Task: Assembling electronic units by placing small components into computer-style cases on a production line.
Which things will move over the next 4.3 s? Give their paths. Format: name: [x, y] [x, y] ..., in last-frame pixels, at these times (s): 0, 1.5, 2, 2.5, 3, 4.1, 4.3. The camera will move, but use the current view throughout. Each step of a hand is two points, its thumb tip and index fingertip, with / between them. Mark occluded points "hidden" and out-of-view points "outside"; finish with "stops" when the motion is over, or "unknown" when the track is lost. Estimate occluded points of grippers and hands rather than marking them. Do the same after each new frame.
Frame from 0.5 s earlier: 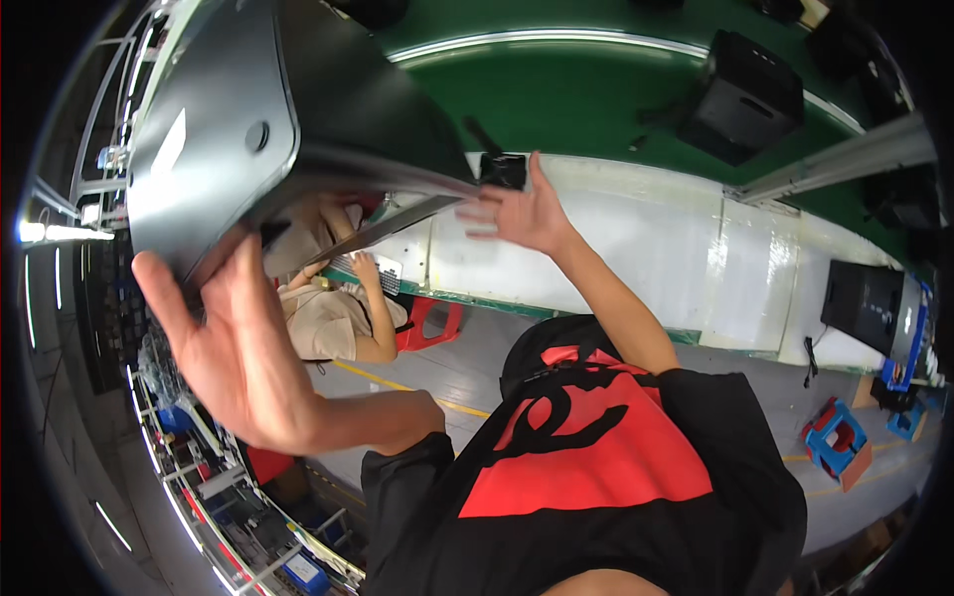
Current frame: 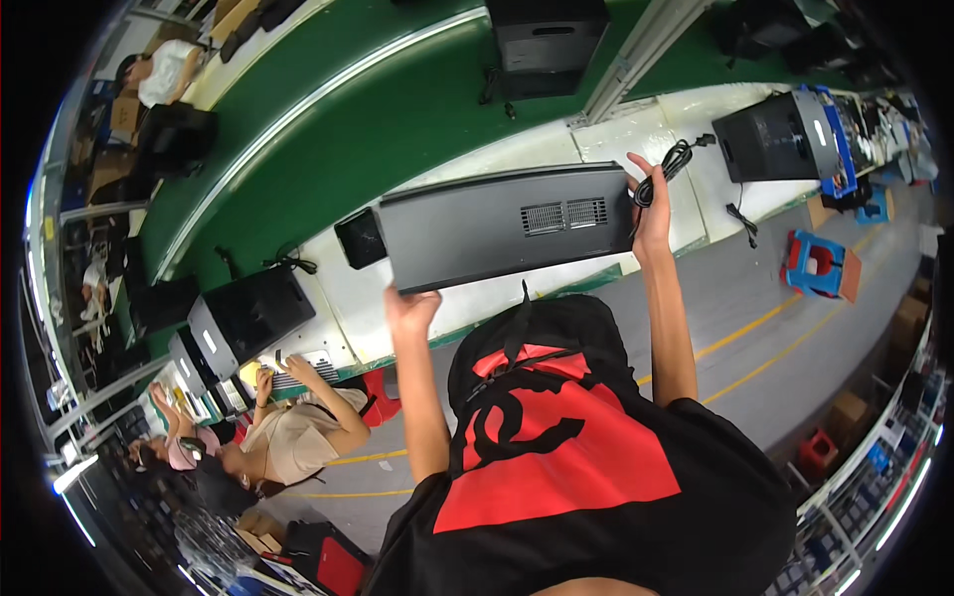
black computer-style case with vents and power cord: [507, 226] [494, 253] stops
black computer-style case with window and white label: [250, 316] [242, 321] [220, 310] [180, 213] [705, 108] [721, 183] [721, 183]
left hand: [395, 271]/[398, 263] [217, 347]/[218, 326] [186, 335]/[189, 317] [102, 275]/[108, 241] [689, 28]/[725, 50] [517, 248]/[517, 240] [403, 277]/[383, 283]
right hand: [656, 169]/[627, 157] [615, 198]/[619, 186] [615, 220]/[618, 207] [620, 229]/[623, 218] [657, 308]/[656, 300] [592, 205]/[583, 199] [571, 193]/[559, 194]

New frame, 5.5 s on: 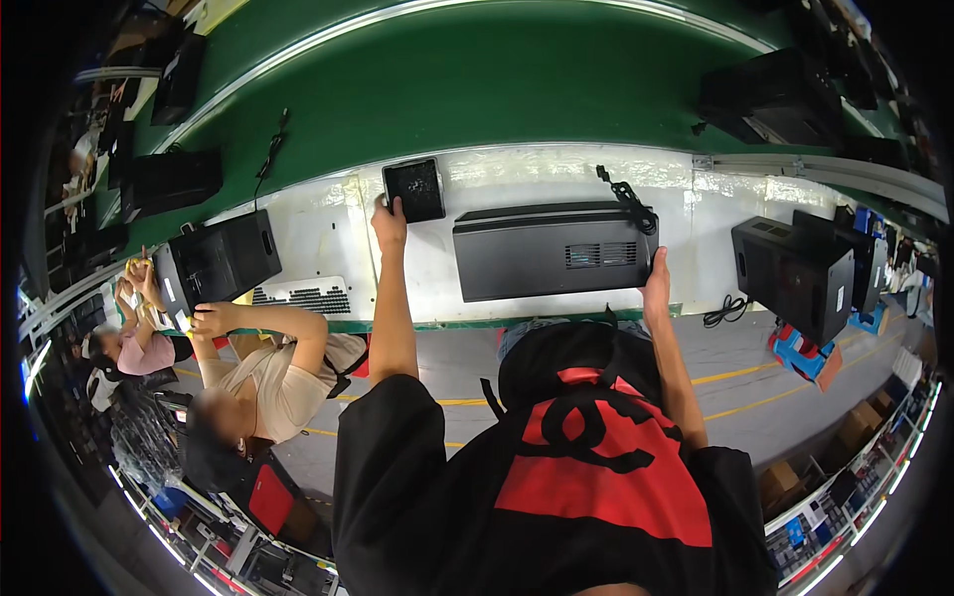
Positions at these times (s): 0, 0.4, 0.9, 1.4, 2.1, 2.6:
small square black parts tray: [413, 189] [418, 189] [432, 197] stops
small black component: hidden hidden hidden [498, 257] [654, 357] [649, 344]
left hand: [400, 201]/[391, 198] [427, 205]/[419, 179] [411, 191]/[415, 183] [494, 264]/[495, 235] [640, 356]/[642, 333] [640, 343]/[640, 326]
right hand: [665, 249]/[647, 251] [673, 261]/[669, 248] [699, 323]/[703, 310] [655, 335]/[655, 318] [658, 358]/[676, 355] [655, 355]/[665, 353]

